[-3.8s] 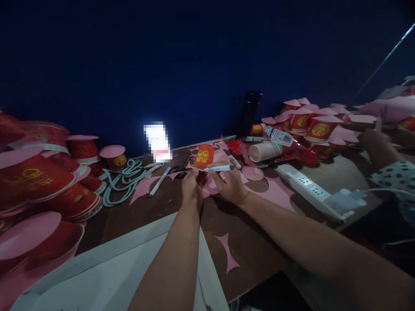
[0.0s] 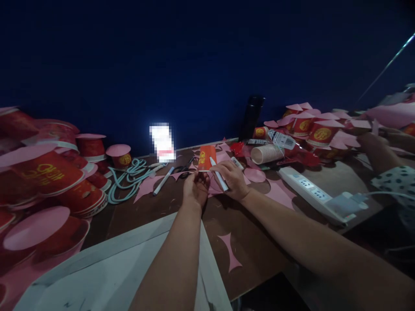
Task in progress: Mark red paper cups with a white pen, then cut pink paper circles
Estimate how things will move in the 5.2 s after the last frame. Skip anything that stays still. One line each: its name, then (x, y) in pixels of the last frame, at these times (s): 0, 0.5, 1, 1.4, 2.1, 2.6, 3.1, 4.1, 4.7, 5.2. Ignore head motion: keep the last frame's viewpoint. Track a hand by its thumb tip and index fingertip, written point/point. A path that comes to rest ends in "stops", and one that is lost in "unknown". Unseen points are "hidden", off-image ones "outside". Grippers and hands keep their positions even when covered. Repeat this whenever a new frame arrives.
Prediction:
white pen: (219, 175) (220, 173) (226, 171) (225, 170) (222, 170) (224, 171) (223, 170) (225, 170) (225, 168) (228, 167)
left hand: (198, 171)/(199, 171) (207, 167)/(206, 168) (207, 167)/(206, 167) (207, 168)/(206, 168) (207, 168)/(206, 169) (205, 169)/(205, 170) (205, 169)/(204, 170) stops
right hand: (216, 176)/(210, 170) (218, 174)/(212, 165) (219, 173)/(214, 166) (218, 172)/(214, 164) (215, 173)/(212, 168) (215, 173)/(212, 168) (216, 173)/(213, 170) (216, 172)/(214, 169) (216, 172)/(214, 169) (220, 170)/(217, 166)

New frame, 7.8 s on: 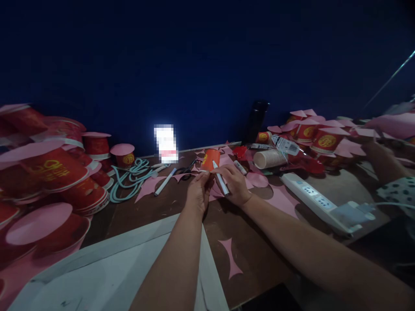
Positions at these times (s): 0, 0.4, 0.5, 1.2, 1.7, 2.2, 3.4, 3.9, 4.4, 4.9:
white pen: (220, 179) (228, 175) (228, 175) (225, 175) stops

